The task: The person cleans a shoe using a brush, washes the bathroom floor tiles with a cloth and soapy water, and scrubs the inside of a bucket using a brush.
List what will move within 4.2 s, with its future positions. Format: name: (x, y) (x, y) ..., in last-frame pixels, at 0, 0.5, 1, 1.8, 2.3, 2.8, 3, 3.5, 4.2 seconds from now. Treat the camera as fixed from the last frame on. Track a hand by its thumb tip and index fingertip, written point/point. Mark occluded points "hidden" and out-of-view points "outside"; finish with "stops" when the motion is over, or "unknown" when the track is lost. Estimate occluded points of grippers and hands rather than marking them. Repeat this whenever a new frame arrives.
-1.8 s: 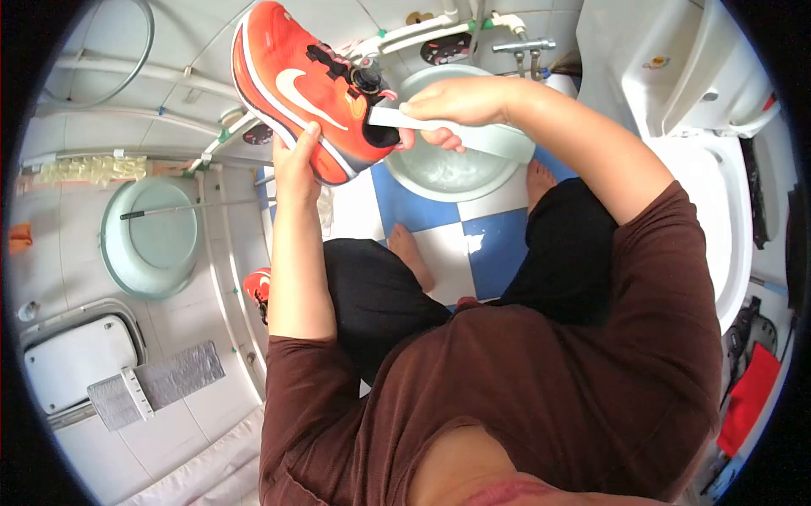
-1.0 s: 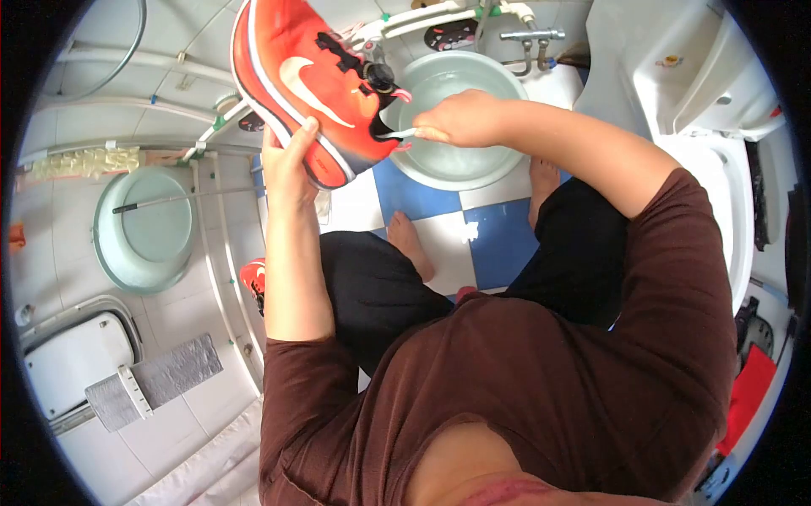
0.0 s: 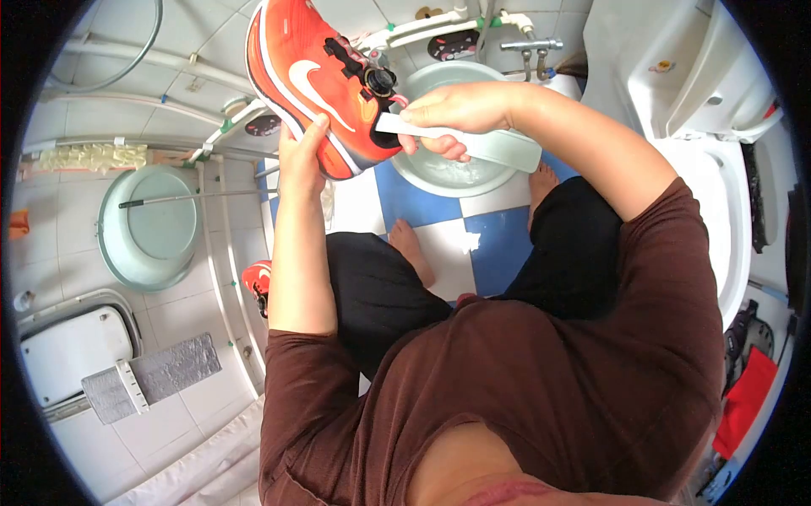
orange sneaker: (322, 89) (339, 98) (300, 111) (328, 90) (318, 83) (329, 89) (330, 89) (314, 106) (340, 95)
pale green shoe brush: (454, 137) (412, 157) (387, 119) (445, 139) (457, 141) (413, 154) (409, 135) (403, 95) (412, 148)
left hand: (324, 117)/(311, 96) (340, 132)/(315, 100) (290, 137)/(295, 114) (330, 122)/(315, 100) (319, 114)/(299, 94) (328, 126)/(306, 100) (324, 118)/(310, 98) (289, 127)/(306, 106) (331, 129)/(314, 103)
right hand: (406, 122)/(421, 153) (421, 162)/(430, 161) (404, 123)/(409, 116) (392, 100)/(395, 130) (414, 127)/(437, 149) (421, 157)/(434, 160) (415, 140)/(426, 133) (408, 106)/(416, 97) (422, 154)/(436, 149)

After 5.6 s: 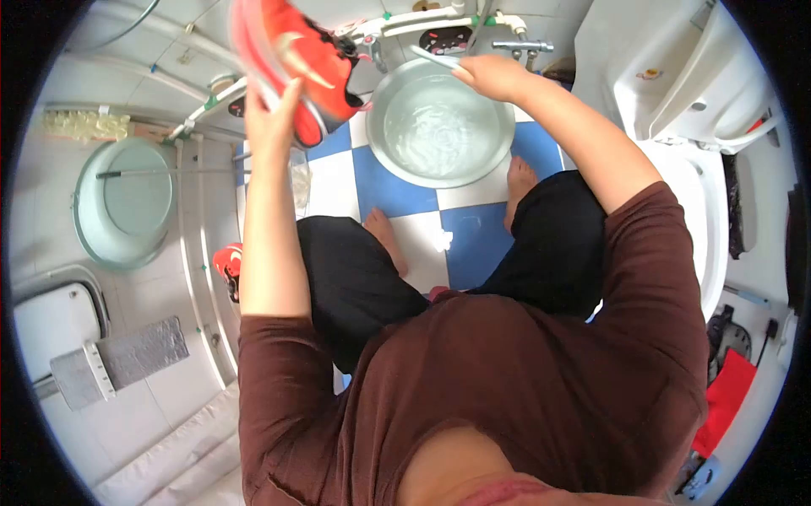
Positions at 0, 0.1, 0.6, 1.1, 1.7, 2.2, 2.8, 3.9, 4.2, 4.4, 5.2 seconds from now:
orange sneaker: (299, 66) (312, 67) (257, 98) (204, 252) (248, 360) (254, 407) (294, 441) (286, 443) stops
orange sneaker: (229, 269) (229, 269) (229, 269) (229, 269) (229, 269) (229, 269) (229, 269) (235, 357) (245, 417) (254, 408) (256, 410)
pale green shoe brush: (446, 62) (444, 60) (426, 47) (359, 96) (193, 226) (227, 333) (220, 334) (221, 236) (224, 222) (236, 193) (317, 99)
left hand: (298, 83)/(272, 67) (311, 86)/(272, 66) (202, 124)/(210, 111) (184, 290)/(191, 263) (251, 375)/(248, 356) (262, 419)/(256, 403) (303, 451)/(308, 446) (254, 359)/(250, 370) (258, 407)/(258, 416) (258, 402)/(261, 411) (250, 402)/(240, 420)
right hand: (453, 78)/(467, 78) (454, 74)/(465, 71) (407, 53)/(422, 51) (342, 105)/(352, 103) (207, 241)/(201, 234) (239, 334)/(236, 323) (232, 337)/(230, 326) (221, 247)/(225, 241) (226, 235)/(230, 229) (231, 209)/(237, 200) (295, 109)/(314, 98)

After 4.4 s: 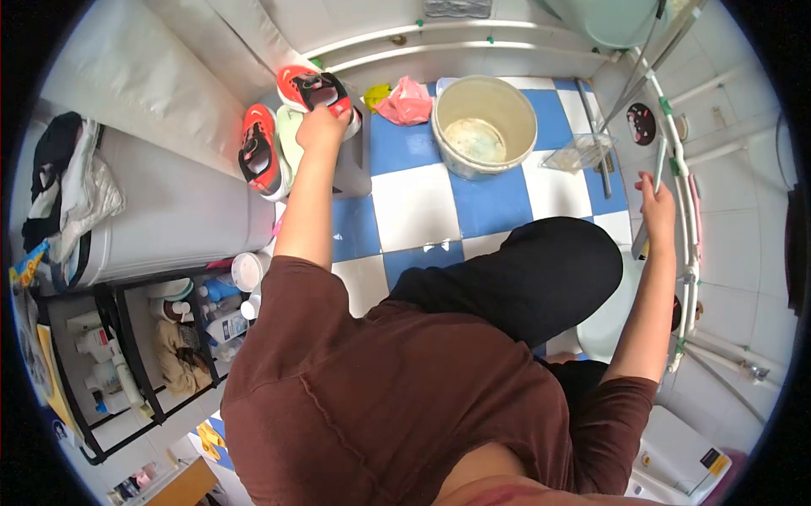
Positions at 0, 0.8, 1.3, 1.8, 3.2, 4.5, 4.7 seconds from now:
pale green shoe brush: (655, 187) (688, 275) (673, 331) (688, 317) (697, 278) (651, 169) (631, 148)
long-handled mesh net: (613, 114) (613, 114) (613, 114) (659, 129) (633, 148) (642, 138) (626, 129)
left hand: (348, 113)/(327, 114) (354, 104)/(319, 86) (613, 119)/(599, 91) (651, 134)/(644, 134) (632, 168)/(629, 169) (641, 174)/(639, 171) (629, 162)/(620, 165)
right hand: (645, 178)/(642, 175) (693, 263)/(687, 265) (678, 319)/(671, 326) (694, 314)/(689, 307) (703, 285)/(698, 284) (663, 169)/(663, 173) (648, 164)/(646, 161)

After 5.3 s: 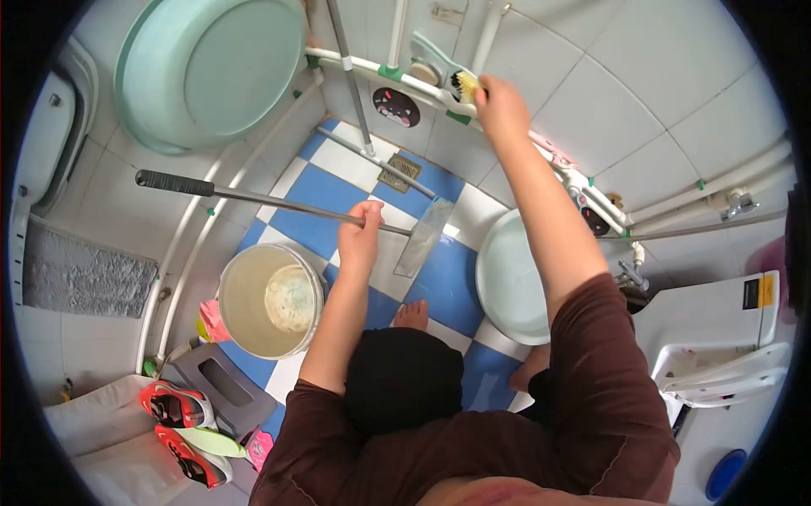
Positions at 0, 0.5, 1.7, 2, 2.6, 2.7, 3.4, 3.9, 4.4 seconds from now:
pale green shoe brush: (450, 68) (424, 57) (427, 45) stops
long-handled mesh net: (323, 213) (300, 220) (502, 235) (467, 256) (462, 241) (487, 260) (494, 233) (486, 251) (525, 226)
left hand: (376, 206)/(382, 209) (357, 205)/(362, 209) (489, 213)/(489, 220) (458, 242)/(466, 249) (436, 222)/(447, 230) (466, 246)/(476, 262) (481, 208)/(479, 224) (464, 232)/(470, 246) (520, 195)/(510, 214)
right hand: (479, 91)/(484, 80) (450, 95)/(449, 85) (556, 268)/(554, 266) (516, 301)/(526, 286) (524, 304)/(520, 309) (526, 298)/(528, 294) (520, 312)/(521, 316) (532, 299)/(532, 299) (548, 301)/(545, 302)

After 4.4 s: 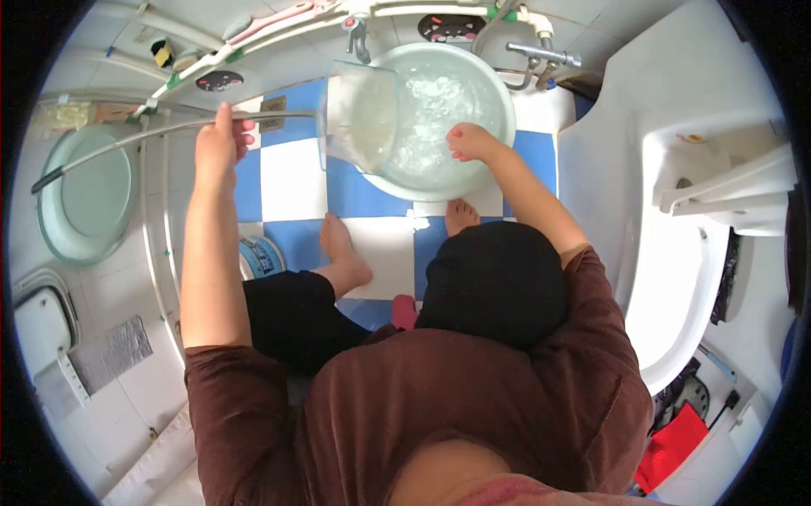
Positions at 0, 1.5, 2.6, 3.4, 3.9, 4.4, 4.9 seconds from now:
long-handled mesh net: (260, 116) (54, 135) (87, 114) hidden (73, 95) hidden hidden
cream plastic bucket: (257, 259) (257, 259) (257, 259) (257, 259) (257, 259) (233, 273) (243, 269)
right hand: (448, 140)/(449, 143) (332, 175)/(333, 162) (335, 162)/(335, 152) (339, 165)/(340, 151) (342, 158)/(342, 144) (364, 159)/(365, 146) (377, 150)/(381, 137)

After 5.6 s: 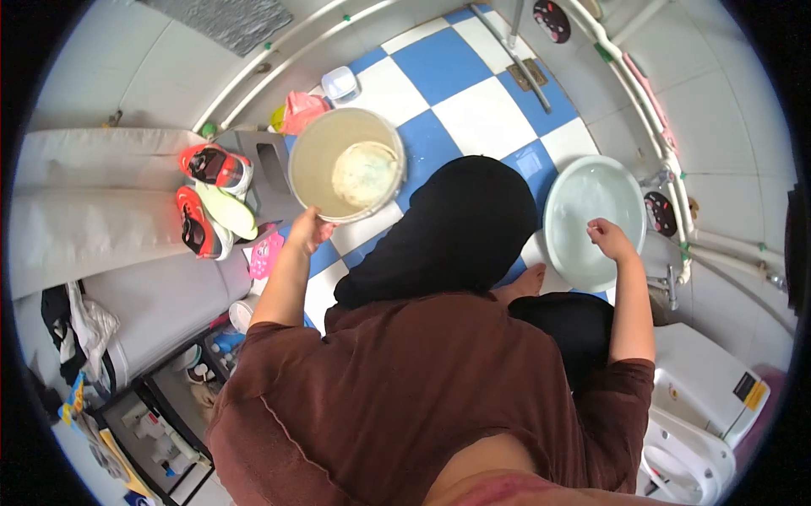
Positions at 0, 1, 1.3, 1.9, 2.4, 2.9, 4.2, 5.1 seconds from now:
cream plastic bucket: (347, 164) (379, 173) stops
small clear plastic container: (340, 83) (340, 83) (341, 85) (278, 199) (276, 283) (273, 294) hidden hidden
left hand: (319, 207)/(330, 211) (341, 100)/(342, 103) (332, 96)/(336, 96) (273, 222)/(274, 223) (285, 295)/(288, 291) (290, 292)/(294, 287) (309, 114)/(307, 111) (319, 102)/(310, 105)
right hand: (588, 230)/(590, 227) (596, 250)/(599, 251) (593, 242)/(596, 242) (586, 206)/(584, 204) (586, 214)/(588, 212) (585, 216)/(587, 215) (580, 231)/(582, 227) (571, 222)/(572, 217)

